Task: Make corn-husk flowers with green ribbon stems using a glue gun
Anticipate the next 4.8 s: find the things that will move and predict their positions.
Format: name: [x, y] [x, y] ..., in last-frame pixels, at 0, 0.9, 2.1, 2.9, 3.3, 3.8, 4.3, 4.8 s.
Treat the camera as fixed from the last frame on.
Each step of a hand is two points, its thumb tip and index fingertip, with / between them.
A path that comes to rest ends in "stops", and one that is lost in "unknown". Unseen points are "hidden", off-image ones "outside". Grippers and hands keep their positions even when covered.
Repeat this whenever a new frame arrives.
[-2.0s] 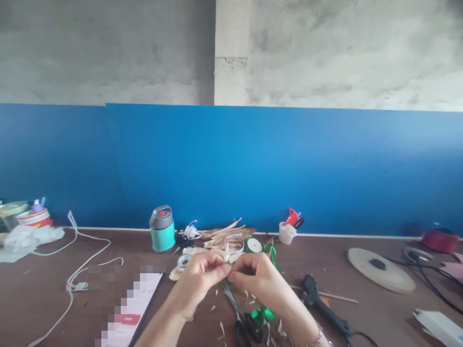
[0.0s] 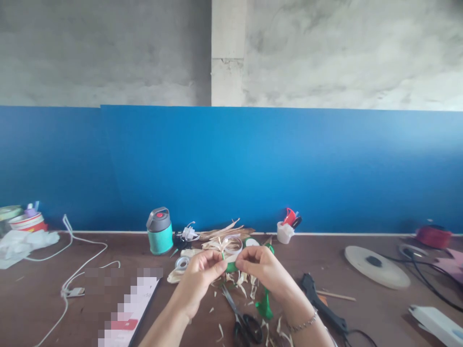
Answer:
corn-husk flower with green stem: [223, 248] [225, 249] [221, 246] [234, 256] [237, 268] [237, 259] [238, 258] [226, 249]
green satin ribbon: [264, 307] [258, 310] [238, 307] [240, 318] [233, 317] [248, 335] [250, 336] [251, 336]
left hand: [230, 260]/[225, 267] [229, 261]/[228, 271] [231, 258]/[230, 262] [238, 275]/[235, 281] [241, 284]/[240, 292] [240, 277]/[232, 288] [238, 274]/[233, 290] [232, 265]/[229, 279]
right hand: [234, 262]/[238, 269] [230, 261]/[225, 267] [234, 261]/[232, 269] [230, 269]/[234, 275] [237, 286]/[237, 288] [236, 273]/[239, 275] [237, 270]/[242, 275] [235, 259]/[231, 268]

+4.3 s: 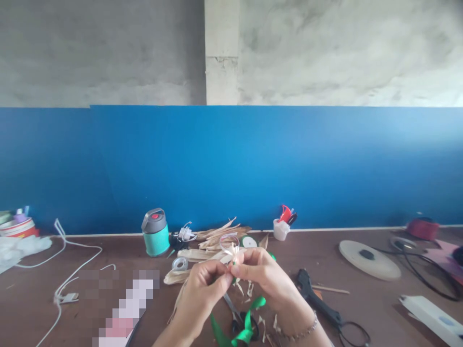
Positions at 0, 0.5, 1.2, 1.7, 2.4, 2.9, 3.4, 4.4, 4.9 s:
corn-husk flower with green stem: [233, 256] [221, 248] [219, 246] [220, 246] [225, 251] stops
green satin ribbon: [245, 334] [246, 333] [244, 336] [248, 333] [250, 342] [248, 339] stops
black hot glue gun: [308, 293] [308, 293] [308, 293] [308, 293] [287, 278] [263, 285] [257, 291] stops
left hand: [233, 272]/[229, 289] [227, 264]/[225, 278] [223, 261]/[223, 273] [222, 258]/[220, 269] [227, 262]/[225, 275] [229, 262]/[229, 273] stops
right hand: [231, 269]/[237, 274] [229, 258]/[227, 267] [225, 267]/[231, 274] [290, 260]/[285, 265] [282, 277]/[281, 278] [254, 283]/[262, 269] [245, 288]/[248, 287] [245, 288]/[249, 296] [246, 289]/[246, 294]

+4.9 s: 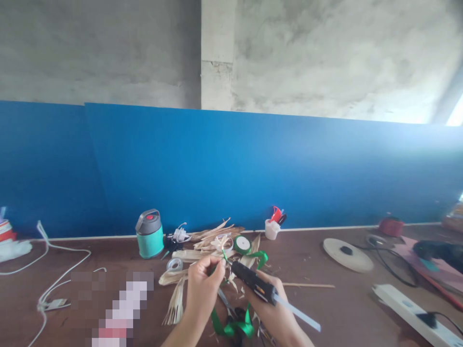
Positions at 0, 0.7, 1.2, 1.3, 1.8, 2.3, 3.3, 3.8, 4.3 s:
corn-husk flower with green stem: [222, 249] [221, 247] [219, 246] [219, 246] [227, 252] [230, 254] [241, 265] [244, 267] [241, 269]
black hot glue gun: [255, 282] [251, 285] [281, 277] [286, 283] [299, 292] stops
left hand: [225, 260]/[225, 272] [224, 259]/[224, 269] [222, 256]/[219, 269] [222, 256]/[219, 271] [232, 263]/[231, 276] [234, 265]/[233, 280] [244, 281]/[233, 291] [240, 287]/[236, 295] [237, 285]/[238, 297]
right hand: [241, 284]/[241, 289] [239, 290]/[245, 299] [293, 291]/[283, 282] [303, 299]/[290, 285] [236, 267]/[232, 280] [236, 265]/[234, 276] [243, 268]/[243, 276] [242, 274]/[246, 284] [241, 279]/[247, 286]

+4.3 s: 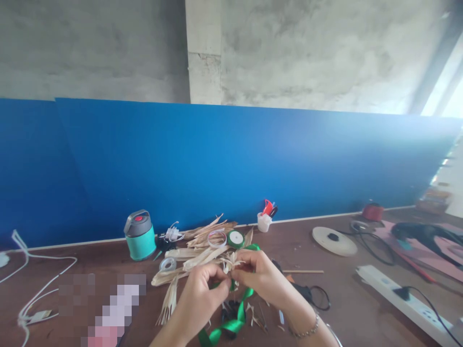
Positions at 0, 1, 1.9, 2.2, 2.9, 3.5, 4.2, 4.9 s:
corn-husk flower with green stem: [232, 264] [228, 262] [225, 260] [223, 258] [217, 251] [213, 249] [205, 243] [207, 239]
green satin ribbon: [234, 326] [235, 327] [234, 324] [234, 320] [233, 321] [235, 316] [233, 314] [230, 314]
left hand: [228, 279]/[230, 291] [226, 284]/[224, 289] [224, 279]/[225, 279] [218, 278]/[222, 281] [221, 264]/[221, 276] [218, 261]/[215, 279] [210, 256]/[209, 273] [207, 252]/[211, 256]
right hand: [232, 273]/[239, 280] [231, 271]/[234, 276] [230, 268]/[231, 274] [228, 269]/[229, 276] [214, 258]/[219, 265] [213, 257]/[216, 265] [202, 266]/[208, 278] [213, 259]/[213, 267]

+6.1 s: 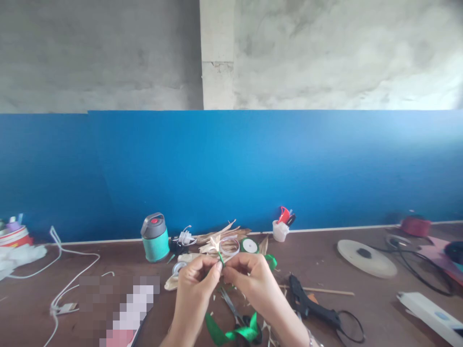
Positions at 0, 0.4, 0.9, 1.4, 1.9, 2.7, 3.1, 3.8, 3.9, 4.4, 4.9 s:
corn-husk flower with green stem: [218, 248] [220, 249] [219, 249] [217, 246] [211, 251] [201, 240] [211, 245] [216, 245] [215, 244] [218, 246] [224, 252]
green satin ribbon: [247, 333] [248, 335] [248, 339] [246, 340] [245, 336] [244, 335] outside outside stops
black-handled scissors: [238, 318] [238, 318] [238, 318] [238, 318] [238, 318] [238, 318] [238, 318] [253, 316] [255, 318] [253, 307] [242, 291]
left hand: [222, 263]/[222, 272] [226, 266]/[225, 275] [225, 262]/[226, 271] [224, 260]/[228, 260] [225, 260]/[226, 270] [213, 249]/[213, 258] [220, 254]/[221, 259] [223, 257]/[221, 258] [222, 256]/[220, 258] [226, 259]/[224, 260] [231, 269]/[229, 271]
right hand: [222, 270]/[223, 279] [226, 261]/[224, 263] [229, 256]/[223, 263] [229, 262]/[223, 254] [230, 267]/[221, 257] [234, 290]/[231, 296] unknown

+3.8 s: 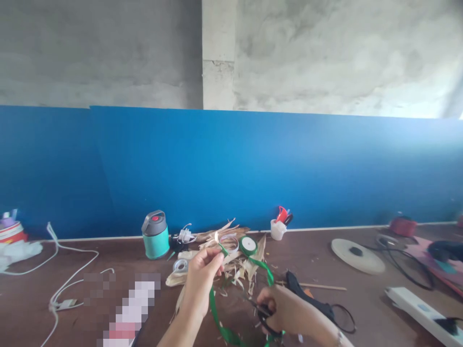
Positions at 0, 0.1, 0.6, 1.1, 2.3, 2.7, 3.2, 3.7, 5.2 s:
corn-husk flower with green stem: [218, 242] [218, 241] [220, 243] [226, 249] [226, 250] [225, 250] [225, 249] [227, 252] [225, 253]
green satin ribbon: [235, 339] [235, 338] [235, 337] [237, 339] [247, 339] stops
black-handled scissors: [258, 307] [261, 308] [264, 294] [254, 281] [257, 286] stops
left hand: [225, 253]/[223, 254] [225, 253]/[222, 254] [228, 256]/[226, 256] [233, 265]/[231, 267] [238, 264]/[230, 270] [237, 264]/[230, 270] [236, 263]/[231, 268] [237, 267]/[232, 276] [242, 270]/[235, 278]
right hand: [270, 326]/[261, 312] [271, 324]/[266, 313] [262, 311]/[249, 287] [262, 296]/[244, 275] [267, 300]/[255, 296] [270, 298]/[257, 297] [267, 303]/[257, 296] [262, 309]/[254, 295] [260, 308]/[252, 294]

